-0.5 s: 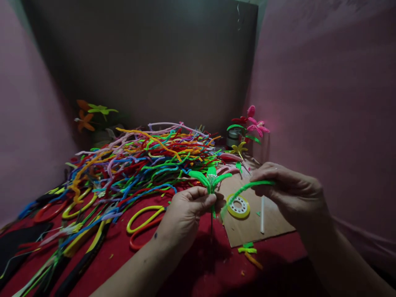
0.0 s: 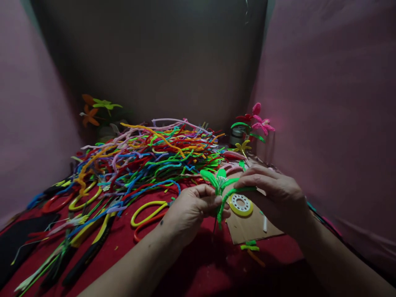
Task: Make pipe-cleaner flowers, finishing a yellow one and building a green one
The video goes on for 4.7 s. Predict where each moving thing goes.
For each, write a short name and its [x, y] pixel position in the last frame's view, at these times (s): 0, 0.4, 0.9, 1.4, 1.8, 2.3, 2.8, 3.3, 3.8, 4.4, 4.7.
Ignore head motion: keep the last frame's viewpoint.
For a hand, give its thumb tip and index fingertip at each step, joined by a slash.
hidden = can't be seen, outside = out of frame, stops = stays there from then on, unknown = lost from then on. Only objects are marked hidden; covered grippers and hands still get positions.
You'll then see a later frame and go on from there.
green pipe-cleaner flower: [220, 181] [221, 182] [224, 183] [224, 182] [235, 190] [242, 202] [240, 208] [241, 190] [232, 186] [207, 168] [206, 166]
green pipe-cleaner petal: [235, 191] [236, 188] [237, 187] [239, 187] [250, 198] [253, 213] [251, 223] [253, 202] [235, 199] hidden hidden
left hand: [226, 197]/[216, 199] [225, 197]/[217, 201] [230, 203]/[224, 203] [230, 199]/[225, 203] [235, 208]/[231, 209] [236, 215]/[240, 216] [235, 224]/[239, 220] [233, 208]/[228, 194] [221, 203]/[229, 195] [215, 184]/[204, 182] [213, 184]/[203, 182]
right hand: [239, 190]/[234, 190] [235, 186]/[230, 188] [237, 186]/[230, 186] [239, 190]/[233, 185] [233, 204]/[234, 211] [235, 211]/[237, 217] [235, 215]/[232, 217] [235, 198]/[234, 205] [225, 194]/[225, 201] [240, 183]/[233, 185] [250, 165]/[244, 164]

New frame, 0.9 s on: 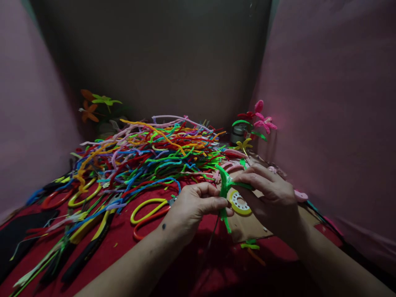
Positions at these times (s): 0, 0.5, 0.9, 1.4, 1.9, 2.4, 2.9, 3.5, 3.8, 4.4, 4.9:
green pipe-cleaner flower: [225, 181] [225, 181] [236, 189] [243, 200] [242, 207] [243, 189] [233, 185] [208, 166] [206, 164] stops
green pipe-cleaner petal: [238, 186] [241, 186] [251, 197] [254, 212] [253, 223] [255, 201] [236, 198] hidden hidden hidden hidden
left hand: [231, 201]/[225, 201] [231, 198]/[226, 201] [237, 207]/[232, 208] [237, 214]/[241, 215] [236, 223]/[241, 220] [234, 207]/[229, 192] [222, 202]/[231, 194] [216, 182]/[205, 180] stops
right hand: [238, 184]/[232, 184] [240, 189]/[235, 184] [234, 203]/[235, 210] [236, 210]/[238, 216] [236, 214]/[233, 216] [236, 197]/[235, 204] [226, 193]/[226, 200] [241, 181]/[234, 183] [251, 164]/[244, 162] [249, 161]/[243, 161] [249, 174]/[249, 165]

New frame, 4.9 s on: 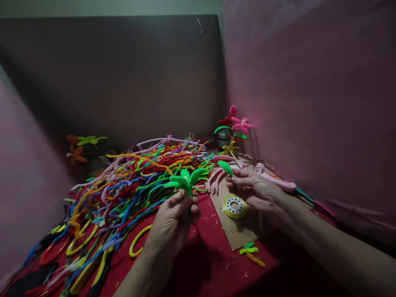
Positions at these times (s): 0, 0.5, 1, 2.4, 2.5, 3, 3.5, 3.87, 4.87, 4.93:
pink hot glue gun: [268, 177] [268, 177] [268, 177] [279, 210] [277, 211] [271, 212] [268, 212] stops
green pipe-cleaner flower: [186, 181] [190, 184] [200, 190] [199, 189] [199, 189] stops
green pipe-cleaner petal: [225, 167] [221, 182] [216, 192] [217, 195] stops
left hand: [195, 197]/[189, 197] [199, 200]/[194, 201] [206, 206]/[204, 207] [205, 206]/[203, 207] [205, 206]/[203, 207] [206, 206]/[204, 209] [206, 208]/[205, 210] stops
right hand: [231, 180]/[231, 171] [214, 196]/[219, 192] [211, 206]/[212, 200] [287, 219]/[271, 222] [288, 221]/[271, 224] [282, 221]/[266, 221] [280, 223]/[263, 222] [280, 221]/[264, 221] [280, 221]/[269, 223] [279, 221]/[269, 222]

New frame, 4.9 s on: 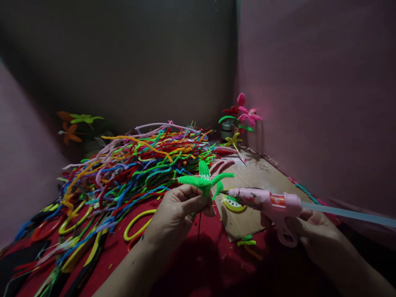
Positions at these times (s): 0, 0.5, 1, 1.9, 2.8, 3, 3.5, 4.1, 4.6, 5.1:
pink hot glue gun: [275, 205] [274, 210] [291, 196] [268, 170] stops
green pipe-cleaner flower: [204, 180] [203, 180] [197, 175] [194, 176] [198, 184] [196, 182] [196, 177] [194, 172] [192, 206] [196, 210]
green pipe-cleaner petal: [219, 188] [219, 189] [218, 184] [223, 184] [229, 228] [229, 228] [227, 255] [233, 204] [248, 196] [238, 198]
left hand: [209, 198]/[208, 202] [207, 199]/[206, 202] [204, 195]/[200, 194] [201, 196]/[201, 194] [201, 207]/[206, 208] [201, 206]/[202, 204] [200, 201]/[198, 196] [197, 190]/[196, 188] [200, 211]/[198, 215] [201, 214]/[204, 208]
right hand: [285, 217]/[273, 218] [284, 219]/[264, 217] [293, 203]/[277, 195] [238, 194]/[232, 170] [226, 191]/[218, 177] [228, 206]/[216, 194] [230, 239]/[221, 250] [237, 200]/[240, 205] [246, 188]/[240, 183] [228, 189]/[223, 187]

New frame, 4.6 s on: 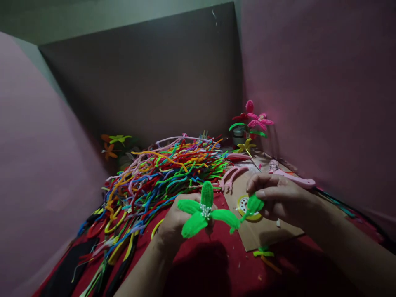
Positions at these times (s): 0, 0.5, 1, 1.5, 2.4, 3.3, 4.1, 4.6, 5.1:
green pipe-cleaner flower: [205, 213] [209, 216] [205, 198] [207, 225] [220, 230] [217, 219] [212, 210] [208, 204] [210, 194]
green pipe-cleaner petal: [253, 205] [239, 207] [233, 204] [242, 215] [229, 217] [230, 216] [223, 204] [221, 199] [222, 190]
left hand: [212, 218]/[211, 221] [214, 220]/[217, 214] [208, 213]/[210, 210] [210, 224]/[208, 227] [221, 228]/[218, 230] [217, 223]/[215, 214] unknown
right hand: [255, 197]/[250, 191] [237, 197]/[232, 196] [234, 192]/[231, 188] [238, 199]/[236, 194] [232, 203]/[232, 205] [236, 205]/[235, 207] [237, 198]/[225, 186] [210, 223]/[209, 226] [214, 207]/[220, 225]

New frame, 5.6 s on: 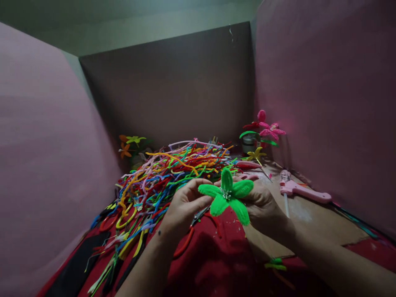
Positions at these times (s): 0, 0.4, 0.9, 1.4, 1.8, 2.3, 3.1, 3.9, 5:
green pipe-cleaner flower: [226, 196] [218, 204] [216, 208] [220, 182] [218, 190] [220, 190] [222, 187] [221, 176] [230, 193]
green pipe-cleaner petal: [242, 189] [234, 200] [231, 203] hidden hidden hidden hidden hidden hidden
left hand: [214, 198]/[213, 189] [213, 200]/[213, 205] [212, 201]/[212, 206] [208, 194]/[210, 192] [212, 198]/[213, 197] [213, 202]/[215, 205] [220, 200]/[219, 203] [214, 194]/[211, 187] [227, 208]/[232, 209]
right hand: [225, 204]/[217, 203] [225, 206]/[213, 207] [225, 208]/[214, 210] [224, 197]/[218, 203] [223, 203]/[221, 205] [223, 205]/[220, 209] [226, 199]/[218, 203] [220, 192]/[215, 186] [229, 201]/[223, 203]

